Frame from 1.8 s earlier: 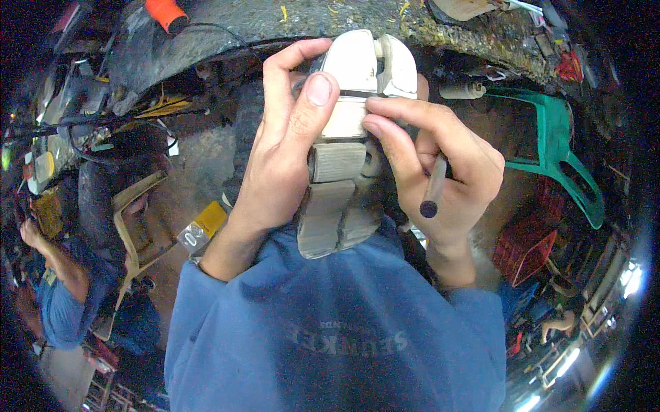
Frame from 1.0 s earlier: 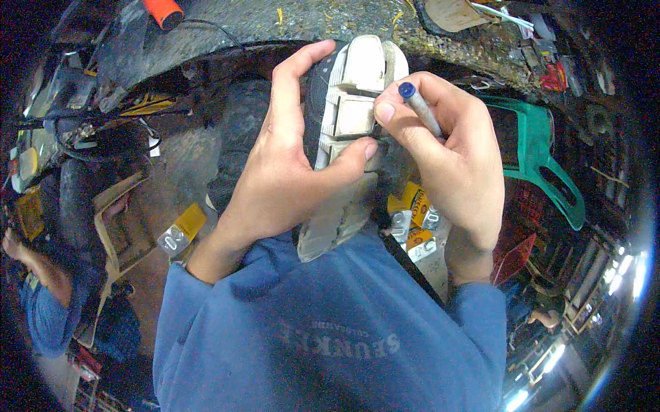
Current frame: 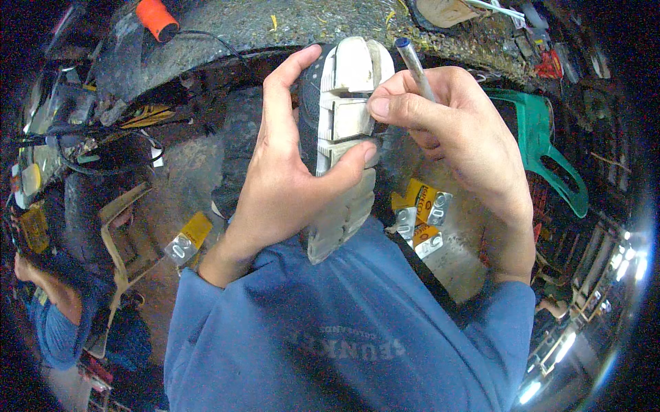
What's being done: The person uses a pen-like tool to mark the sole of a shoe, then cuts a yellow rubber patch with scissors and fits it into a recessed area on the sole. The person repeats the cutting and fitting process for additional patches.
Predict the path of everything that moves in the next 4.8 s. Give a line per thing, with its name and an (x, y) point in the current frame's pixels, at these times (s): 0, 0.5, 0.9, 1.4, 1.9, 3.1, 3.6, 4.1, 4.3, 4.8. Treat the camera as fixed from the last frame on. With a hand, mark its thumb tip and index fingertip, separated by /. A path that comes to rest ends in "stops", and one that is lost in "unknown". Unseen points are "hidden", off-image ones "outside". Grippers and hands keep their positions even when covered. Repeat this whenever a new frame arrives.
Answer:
dark sneaker with white sole: (345, 144) (332, 140) (333, 140) (334, 136) (333, 137) (312, 137) (263, 90) (222, 11) (221, 15) outside
gray pen with blue end: (416, 68) (401, 54) (405, 48) (404, 42) (410, 37) (484, 100) (462, 121) (466, 131) (475, 135) (465, 123)
piece of clear tape: (355, 117) (342, 115) (345, 114) (348, 107) (355, 106) (425, 97) (417, 113) (427, 119) (438, 123) (426, 113)
left hand: (366, 148)/(314, 50) (354, 148)/(301, 51) (356, 149)/(303, 49) (356, 145)/(301, 45) (354, 143)/(300, 46) (298, 91)/(291, 60) (231, 22)/(235, 14) outside outside (353, 381)/(543, 390)
right hand: (367, 107)/(374, 119) (357, 100)/(366, 117) (360, 94)/(364, 112) (359, 83)/(368, 101) (370, 82)/(372, 97) (444, 98)/(434, 97) (433, 113)/(427, 115) (443, 121)/(436, 123) (450, 123)/(444, 124) (442, 115)/(433, 115)

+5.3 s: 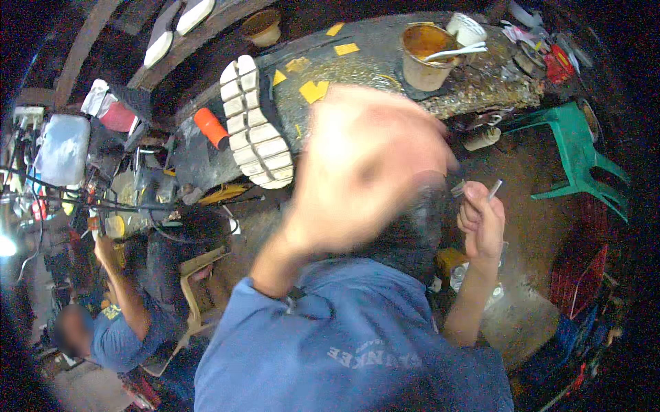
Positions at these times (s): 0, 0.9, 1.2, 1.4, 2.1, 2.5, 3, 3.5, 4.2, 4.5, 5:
gray pen with blue end: (494, 191) (472, 186) (458, 180) (463, 182) (457, 163) (430, 151) (430, 157) (428, 161) (429, 165) (438, 173) (422, 190)
piece of clear tape: (458, 190) (427, 191) (413, 188) (418, 191) (412, 181) (384, 177) (378, 177) (377, 179) (377, 182) (373, 178) (371, 175)
yellow zigzag-textured rubber patch: (311, 92) (355, 151) (358, 165) (288, 135) (285, 113) (372, 167) (369, 171) (370, 176) (370, 178) (366, 176) (364, 174)
left hand: (400, 172)/(415, 146) (345, 150)/(351, 139) (350, 164)/(352, 148) (277, 140)/(275, 129) (267, 118)/(264, 117) (349, 162)/(359, 141) (365, 179)/(358, 148) (375, 188)/(362, 153) (371, 186)/(360, 155) (366, 180)/(355, 153) (363, 179)/(349, 152)
right hand: (471, 186)/(465, 188) (442, 188)/(436, 190) (425, 183)/(421, 184) (432, 186)/(431, 188) (423, 174)/(422, 176) (395, 170)/(391, 173) (395, 173)/(392, 176) (392, 176)/(389, 179) (392, 179)/(392, 181) (396, 174)/(396, 169) (374, 186)/(385, 178)

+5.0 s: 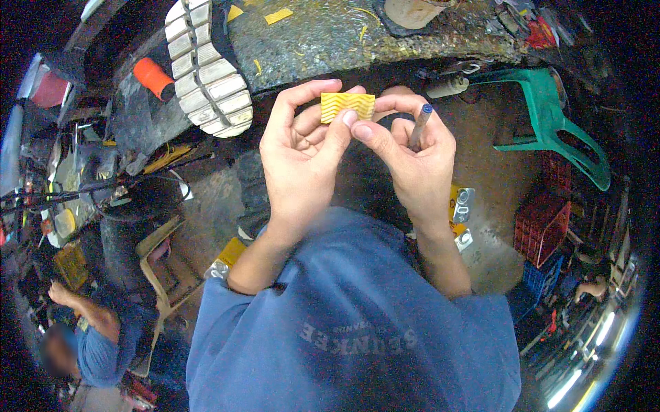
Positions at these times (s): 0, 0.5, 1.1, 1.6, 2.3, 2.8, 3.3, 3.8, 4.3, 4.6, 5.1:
gray pen with blue end: (420, 127) (432, 113) (428, 109) (434, 108) (430, 113) (416, 109) (408, 107) (414, 108) (415, 113) (423, 110) (414, 121)
yellow zigzag-textured rubber patch: (348, 108) (350, 110) (338, 114) (348, 115) (348, 118) (344, 117) (343, 130) (347, 121) (346, 132) (349, 135) (348, 144)
left hand: (350, 112)/(330, 82) (342, 110)/(338, 82) (337, 108)/(337, 91) (337, 104)/(345, 89) (353, 115)/(349, 97) (351, 116)/(347, 98) (355, 133)/(353, 129) (345, 116)/(345, 113) (339, 113)/(343, 112) (322, 110)/(346, 112) (345, 122)/(347, 120)
right hand: (362, 122)/(373, 113) (371, 116)/(377, 113) (367, 119)/(369, 116) (377, 115)/(376, 117) (375, 115)/(373, 116) (371, 110)/(367, 114) (367, 125)/(363, 124) (369, 114)/(361, 117) (365, 119)/(362, 121) (368, 121)/(366, 128) (363, 127)/(366, 128)

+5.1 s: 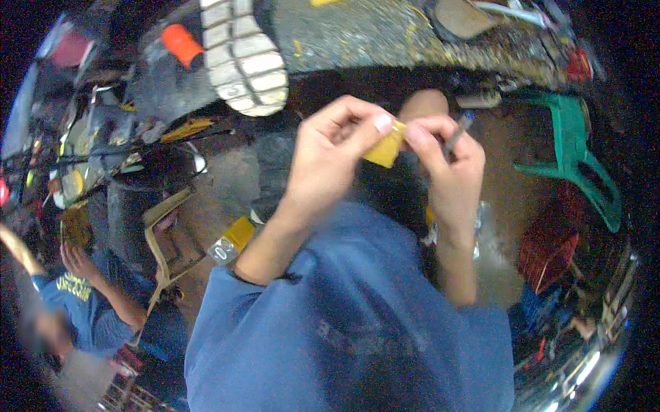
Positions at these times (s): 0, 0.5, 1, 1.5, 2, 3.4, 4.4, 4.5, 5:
gray pen with blue end: (457, 134) (446, 132) (460, 129) (462, 135) (468, 130) outside hidden hidden hidden
yellow zigzag-textured rubber patch: (386, 144) (384, 134) (389, 121) (392, 128) (389, 126) (316, 98) (315, 108) (320, 110) (322, 90)
left hand: (386, 121)/(388, 120) (383, 124)/(385, 119) (361, 103)/(385, 100) (384, 111)/(390, 99) (380, 114)/(382, 99) (318, 105)/(309, 72) (313, 111)/(316, 90) (321, 113)/(319, 89) (323, 99)/(320, 73)
right hand: (404, 129)/(406, 131) (399, 130)/(402, 127) (406, 124)/(405, 112) (414, 128)/(410, 119) (413, 131)/(407, 124) (374, 5)/outside (530, 26)/(533, 21) (519, 23)/(523, 19) (501, 26)/(507, 35)

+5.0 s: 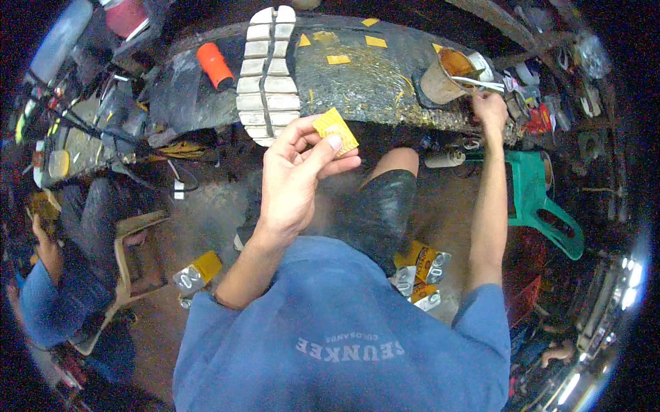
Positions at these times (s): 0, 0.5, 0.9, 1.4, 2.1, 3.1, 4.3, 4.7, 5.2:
yellow zigzag-textured rubber patch: (335, 132) (332, 127) (341, 130) (355, 126) (371, 137) (368, 138) stops
large dark metal scissors: (483, 95) (509, 96) (506, 100) (546, 158) (395, 184) (393, 184) (390, 180) stops
left hand: (336, 138)/(335, 119) (331, 131)/(329, 111) (336, 132)/(336, 119) (352, 130)/(351, 116) (373, 140)/(369, 128) (369, 141)/(368, 127) (367, 143)/(365, 134) stops
right hand: (473, 94)/(477, 101) (515, 98)/(506, 95) (512, 91)/(500, 95) (535, 174)/(529, 174) (378, 256)/(395, 216) (365, 252)/(397, 219) (361, 243)/(404, 227) (358, 237)/(404, 229) (359, 231)/(400, 230)

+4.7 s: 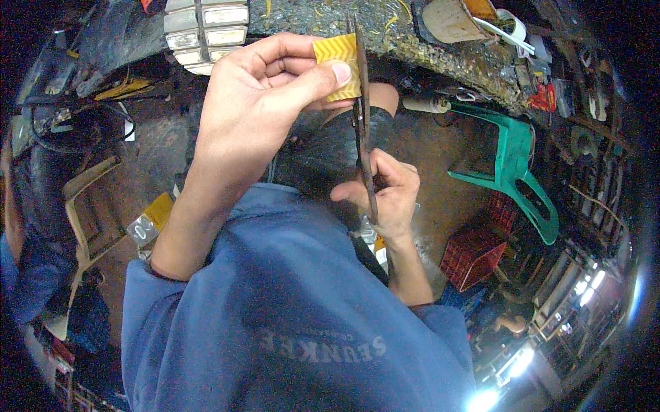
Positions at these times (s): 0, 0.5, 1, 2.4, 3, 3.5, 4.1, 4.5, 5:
yellow zigzag-textured rubber patch: (337, 67) (342, 68) (335, 58) (338, 64) (355, 76) (354, 75) (329, 92) (324, 96) (325, 103)
large dark metal scissors: (362, 122) (363, 122) (355, 108) (359, 124) (354, 125) (352, 123) (353, 137) (348, 140) (349, 143)
left hand: (342, 66)/(340, 58) (347, 69)/(345, 59) (341, 57)/(336, 52) (337, 70)/(331, 66) (350, 81)/(346, 69) (354, 80)/(349, 68) (328, 98)/(317, 81) (328, 112)/(314, 60) (338, 125)/(315, 47)
right hand: (318, 194)/(378, 188) (320, 185)/(373, 187) (314, 172)/(366, 171) (334, 201)/(362, 185) (295, 196)/(338, 177) (291, 189)/(335, 176) (367, 234)/(350, 188) (325, 221)/(349, 203) (329, 230)/(353, 209)

